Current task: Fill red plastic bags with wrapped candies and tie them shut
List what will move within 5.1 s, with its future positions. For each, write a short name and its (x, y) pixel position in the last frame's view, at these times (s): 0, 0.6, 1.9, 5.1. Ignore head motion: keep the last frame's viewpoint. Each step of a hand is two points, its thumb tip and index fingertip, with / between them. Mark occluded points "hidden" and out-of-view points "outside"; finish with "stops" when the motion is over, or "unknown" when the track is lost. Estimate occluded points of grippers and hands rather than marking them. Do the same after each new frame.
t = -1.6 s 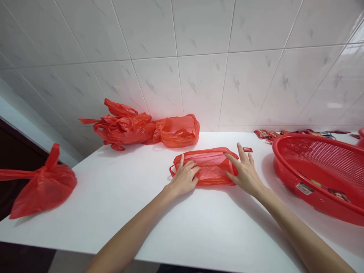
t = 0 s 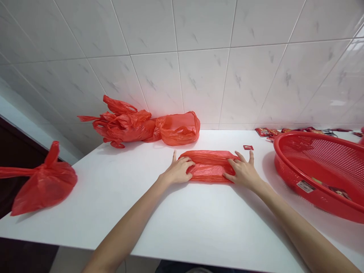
left hand: (189, 173)/(196, 168) (197, 165)/(199, 167) (198, 182)/(197, 168) unknown
right hand: (225, 171)/(225, 165) (224, 168)/(224, 171) (224, 176)/(226, 169) (217, 182)/(210, 181)

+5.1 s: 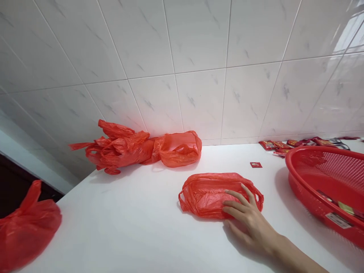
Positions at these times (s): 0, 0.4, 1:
right hand: (229, 216)/(221, 215) (233, 208)/(227, 206) (234, 204)/(228, 206)

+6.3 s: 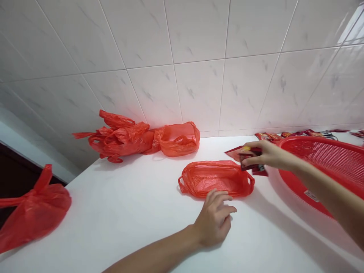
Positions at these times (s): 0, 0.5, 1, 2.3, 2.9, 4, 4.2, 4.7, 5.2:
red plastic bag: (216, 179) (216, 179) (216, 179) (213, 174) stops
handful of wrapped candies: (247, 158) (212, 179) (209, 180) (215, 179) stops
left hand: (227, 216)/(238, 213) (228, 217)/(235, 209) (225, 208)/(232, 201) (217, 195)/(221, 183) (214, 203)/(221, 189) (213, 203)/(219, 189) (212, 203)/(219, 189) (210, 198)/(219, 191) (213, 194)/(219, 195)
right hand: (241, 162)/(246, 160) (204, 165)/(204, 168) (214, 166)/(207, 167) (222, 195)/(214, 177) (222, 196)/(218, 174) (223, 195)/(219, 174) (222, 196)/(219, 174) (223, 195)/(220, 174) (225, 194)/(219, 175)

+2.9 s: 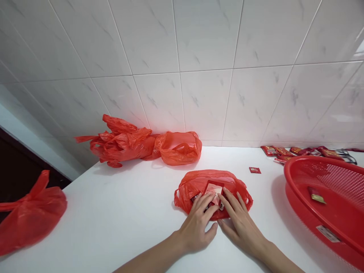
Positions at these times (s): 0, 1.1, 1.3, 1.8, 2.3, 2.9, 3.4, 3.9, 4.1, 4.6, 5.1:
red plastic bag: (213, 191) (213, 191) (212, 191) (212, 190) (213, 190) (213, 191) (214, 191) (209, 174) (210, 178) stops
handful of wrapped candies: (213, 195) (212, 195) (212, 195) (213, 194) (212, 194) (215, 194) (213, 190) (210, 173) (208, 179) (208, 178) (208, 185)
left hand: (212, 224)/(220, 209) (210, 223)/(219, 208) (210, 224)/(218, 208) (208, 218)/(218, 211) (212, 215)/(218, 217) (214, 219)/(217, 221) (192, 200)/(188, 205) (174, 175)/(176, 181) (176, 178)/(181, 181) (178, 168)/(179, 158) (174, 145)/(173, 139)
right hand: (221, 216)/(218, 193) (222, 216)/(219, 192) (221, 216)/(220, 192) (222, 216)/(220, 192) (225, 215)/(219, 193) (239, 205)/(228, 201) (233, 197)/(244, 206) (237, 172)/(241, 177) (238, 172)/(240, 179) (240, 171)/(237, 164) (261, 152)/(260, 145)

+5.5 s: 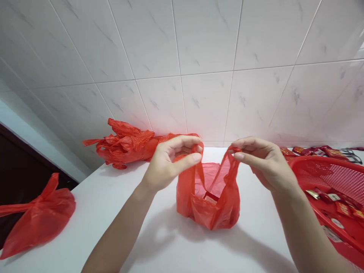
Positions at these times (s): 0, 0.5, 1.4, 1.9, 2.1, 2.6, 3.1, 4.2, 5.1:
red plastic bag: (209, 197) (218, 188) (209, 172) (209, 172) (207, 173) (213, 195) (211, 195) (209, 189) (211, 191)
left hand: (203, 157)/(201, 143) (213, 149)/(215, 138) (177, 149)/(172, 140) (186, 160)/(186, 143) (184, 150)/(185, 151) (215, 169)/(216, 171) (211, 157)/(204, 161) (212, 158)/(211, 169) (199, 164)/(199, 158)
right hand: (234, 154)/(234, 147) (216, 161)/(219, 132) (231, 146)/(221, 151) (233, 145)/(223, 150) (239, 142)/(234, 150) (211, 156)/(219, 171) (214, 173)/(216, 176) (214, 168)/(211, 164) (228, 199)/(224, 206)

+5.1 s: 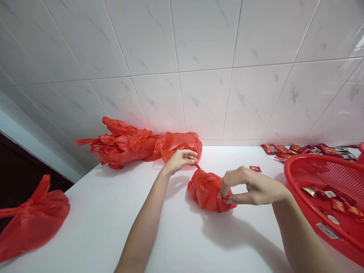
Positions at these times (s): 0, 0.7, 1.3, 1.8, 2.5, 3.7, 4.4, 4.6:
red plastic bag: (210, 191) (207, 186) (204, 186) (203, 188) (206, 191) (209, 189) (204, 194) (207, 200)
left hand: (197, 163)/(198, 157) (213, 165)/(212, 158) (201, 154)/(201, 150) (191, 158)/(193, 154) (207, 160)/(208, 150) (203, 166)/(208, 153) (206, 157)/(209, 150) (195, 151)/(193, 140)
right hand: (228, 199)/(224, 207) (212, 167)/(209, 163) (207, 169)/(205, 173) (211, 190)/(217, 196) (203, 169)/(212, 173) (210, 159)/(213, 165) (197, 185)/(200, 175) (193, 191)/(201, 192)

